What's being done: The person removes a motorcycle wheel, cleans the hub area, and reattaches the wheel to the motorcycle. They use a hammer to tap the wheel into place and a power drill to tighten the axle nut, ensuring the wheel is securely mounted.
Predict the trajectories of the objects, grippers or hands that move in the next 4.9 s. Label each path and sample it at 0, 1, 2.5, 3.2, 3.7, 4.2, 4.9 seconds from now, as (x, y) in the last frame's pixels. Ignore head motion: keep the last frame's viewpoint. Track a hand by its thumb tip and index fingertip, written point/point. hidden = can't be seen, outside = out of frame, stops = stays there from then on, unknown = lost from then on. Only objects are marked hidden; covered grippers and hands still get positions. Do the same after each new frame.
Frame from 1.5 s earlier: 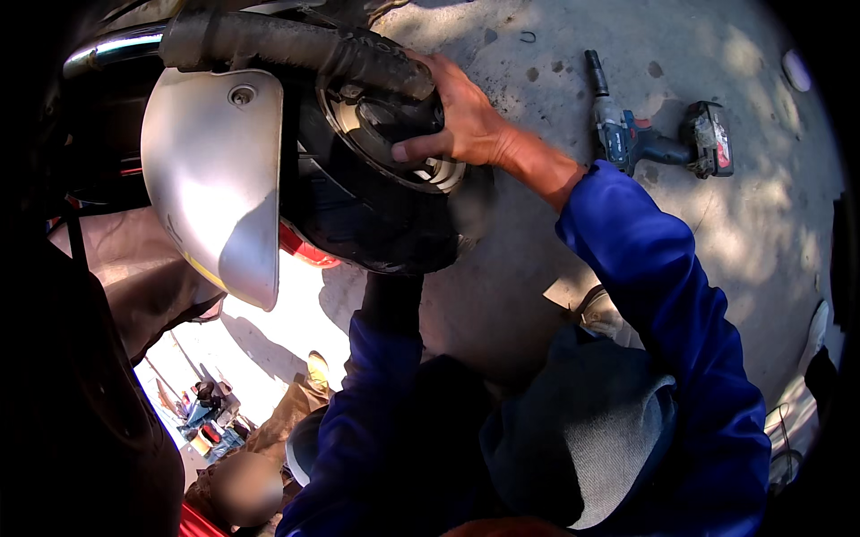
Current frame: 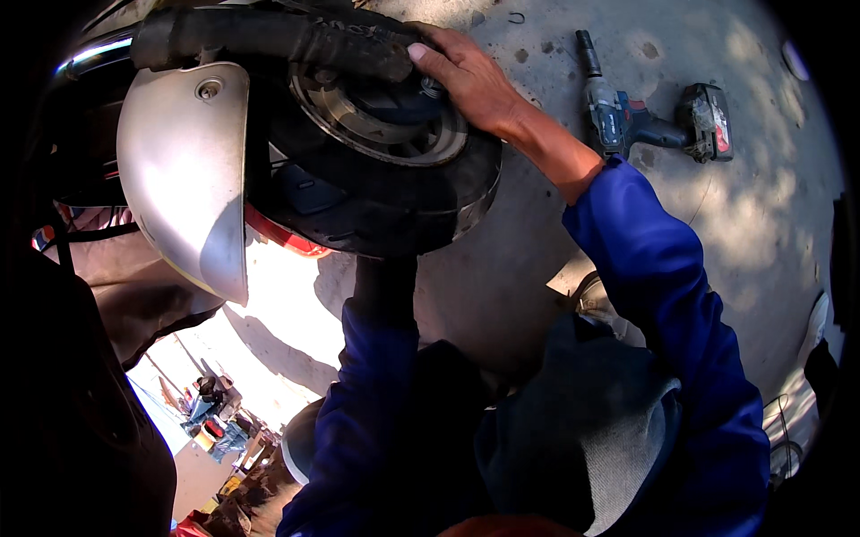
motorcycle wheel with black tire: (383, 137) (380, 129) (383, 132) (365, 140) (367, 137) (368, 133) (361, 116)
left hand: (366, 174)/(388, 155) (361, 165)/(387, 141) (341, 197)/(361, 154) (393, 198)/(307, 197) (397, 189)/(310, 193) (408, 179)/(308, 190) (397, 208)/(306, 221)
right hand: (416, 50)/(411, 33) (419, 47)/(429, 55) (380, 126)/(381, 7) (389, 130)/(374, 23) (381, 131)/(366, 20) (378, 133)/(365, 25) (460, 1)/outside

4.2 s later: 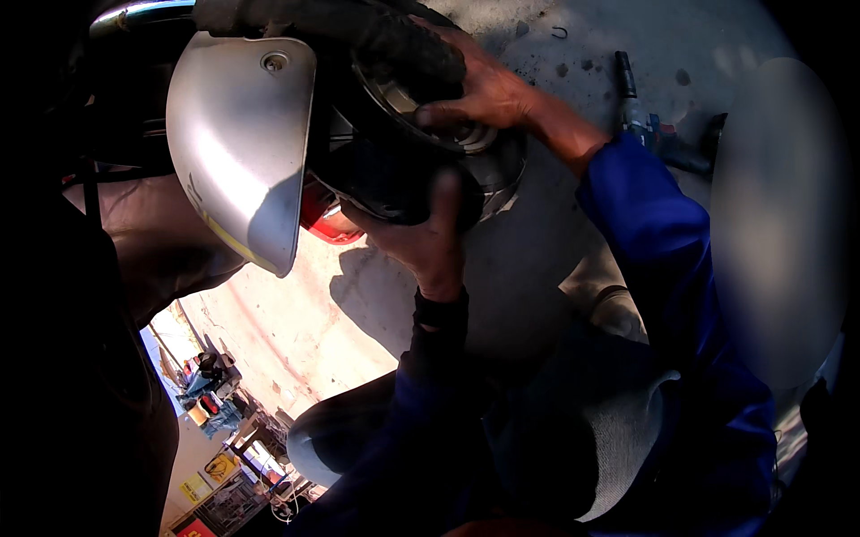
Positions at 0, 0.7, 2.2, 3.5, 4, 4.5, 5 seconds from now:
motorcycle wheel with black tire: (414, 124) (407, 106) (422, 115) (437, 115) (432, 151) (416, 145) (425, 148)
long metal axle bolt: hidden outside outside (550, 1) stops
left hand: (451, 172)/(347, 172) (437, 198)/(339, 203) (451, 162)/(345, 166) (399, 165)/(396, 139) (408, 179)/(400, 153) (393, 160)/(388, 134) (395, 173)/(389, 147)
right hand: (422, 125)/(419, 19) (506, 7)/outside (477, 48)/(477, 30) (451, 136)/(470, 45) (439, 171)/(462, 68) (409, 155)/(441, 66) (479, 138)/(497, 58)

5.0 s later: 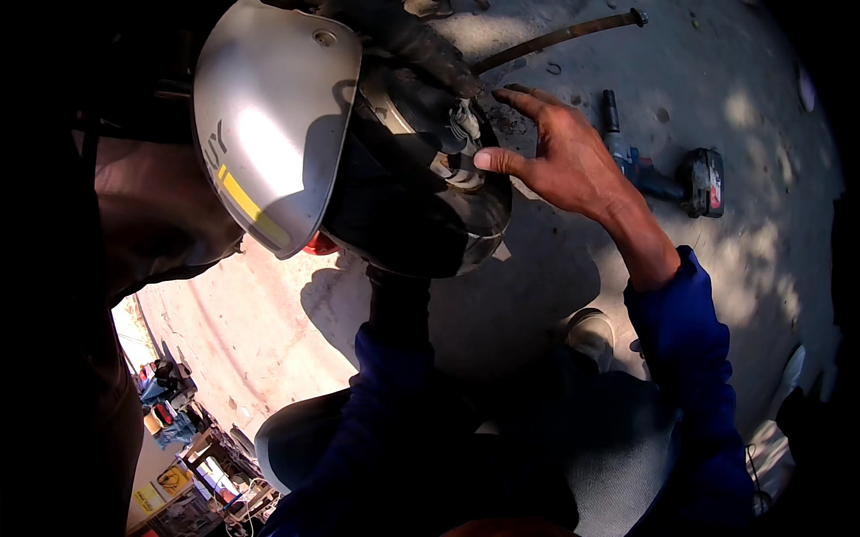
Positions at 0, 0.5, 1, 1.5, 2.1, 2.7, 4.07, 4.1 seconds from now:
long metal axle bolt: (558, 36) (535, 47) (517, 47) (520, 47) (528, 55) hidden (471, 55) (476, 54)
left hand: (389, 184)/(384, 159) (390, 192)/(384, 166) (364, 286)/(353, 252) unknown
right hand: (482, 155)/(504, 85) (576, 49)/(575, 27) (554, 40)/(568, 32) (555, 40)/(570, 40) (530, 42)/(561, 49) (506, 34)/(534, 34) (486, 48)/(503, 42) (492, 53)/(508, 43)

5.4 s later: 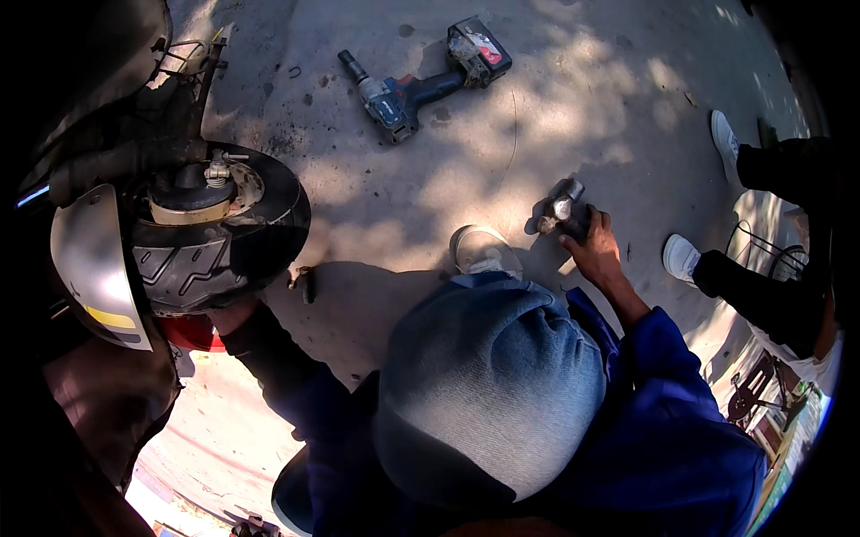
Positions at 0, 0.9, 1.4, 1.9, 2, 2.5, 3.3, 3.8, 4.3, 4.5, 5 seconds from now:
motorcycle wheel with black tire: (218, 222) (242, 216) hidden hidden hidden (246, 216) (240, 217) (241, 218) (234, 214) (238, 218) (220, 179)
wooden-handled hammer: (572, 222) (305, 57) (314, 56) (304, 58) (312, 60) (319, 60) (318, 53) (316, 65) (331, 60) (416, 130) (456, 219)
left hand: (240, 263)/(214, 246) (258, 271)/(232, 254) unknown
right hand: (568, 235)/(593, 204) (278, 68)/(290, 46) (284, 70)/(292, 47) (270, 83)/(280, 55) (271, 83)/(281, 56) (282, 78)/(290, 53) (271, 73)/(282, 49) (271, 94)/(280, 68) (295, 90)/(303, 65) (393, 161)/(389, 124) (355, 208)/(335, 113)

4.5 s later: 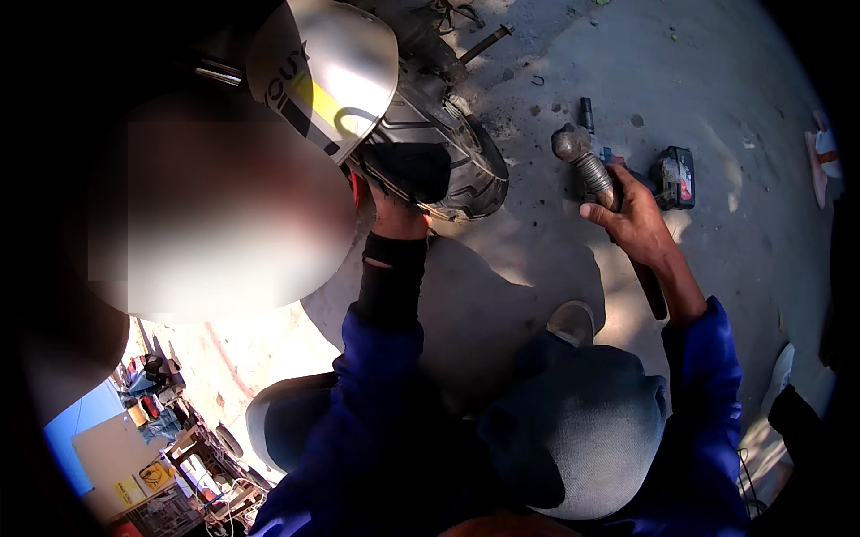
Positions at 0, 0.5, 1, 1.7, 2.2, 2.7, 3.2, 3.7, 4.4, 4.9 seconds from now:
motorcycle wheel with black tire: (433, 150) (463, 112) (452, 114) (470, 141) (465, 143) (447, 115) (446, 111) (434, 136) (419, 147) (423, 144)
wooden-handled hammer: (607, 201) (577, 286) stops
left hand: (372, 144)/(410, 123) (425, 128)/(437, 104) (399, 200)/(400, 197) (397, 212)/(394, 207) (406, 176)/(394, 160) (409, 169)/(395, 166) (419, 149)/(420, 141) (403, 170)/(417, 154) (420, 196)/(399, 163) (411, 188)/(394, 158)
right hand: (584, 212)/(596, 182) (538, 224)/(582, 147) (492, 152)/(547, 77) (501, 107)/(548, 47) (487, 119)/(539, 50) (465, 147)/(529, 67) (467, 149)/(524, 68) (448, 197)/(478, 118) (437, 220)/(472, 125) (434, 212)/(467, 117)

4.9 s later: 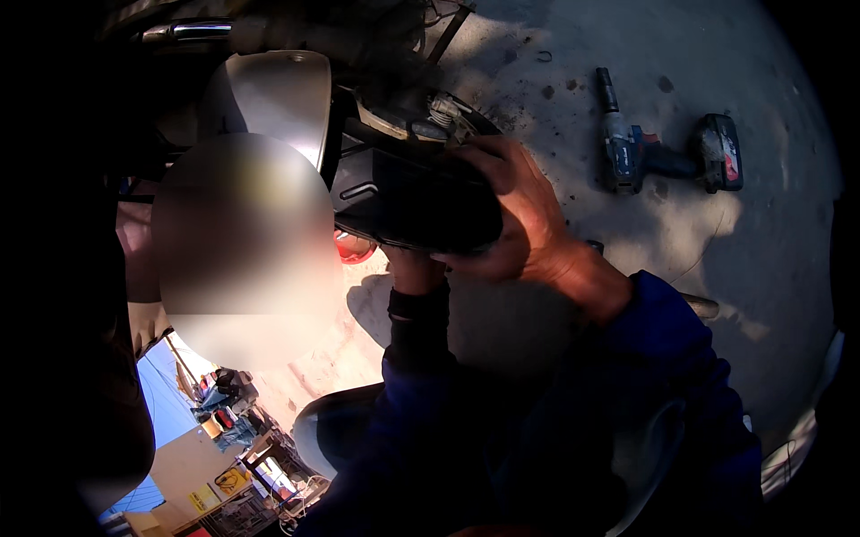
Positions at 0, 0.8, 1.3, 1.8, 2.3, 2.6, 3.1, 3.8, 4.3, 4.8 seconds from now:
motorcycle wheel with black tire: (417, 177) (441, 143) (438, 137) (442, 140) (448, 141) (485, 151) (455, 145) stops
wooden-handled hammer: (699, 306) (699, 306) (699, 306) (699, 306) (699, 306) (699, 306) (634, 286) (610, 156) (492, 128) (408, 199)
small metal axle spacer: hidden hidden (446, 163) (454, 161) (431, 176) (432, 175) (434, 173) (436, 171) (448, 168) (448, 166)
left hand: (422, 215)/(401, 183) (427, 163)/(430, 155) (434, 160)/(420, 154) (440, 154)/(427, 150) (441, 150)/(431, 148) (434, 140)/(426, 135) (438, 138)/(427, 130) (438, 141)/(424, 135) (444, 140)/(433, 134) (452, 147)/(450, 142)
right hand: (441, 251)/(448, 149) (498, 158)/(542, 57) (516, 143)/(558, 50) (526, 131)/(559, 53) (526, 132)/(548, 57) (553, 157)/(572, 90) (618, 278)/(607, 256) (671, 249)/(712, 182) (483, 189)/(537, 109) (438, 244)/(450, 169)

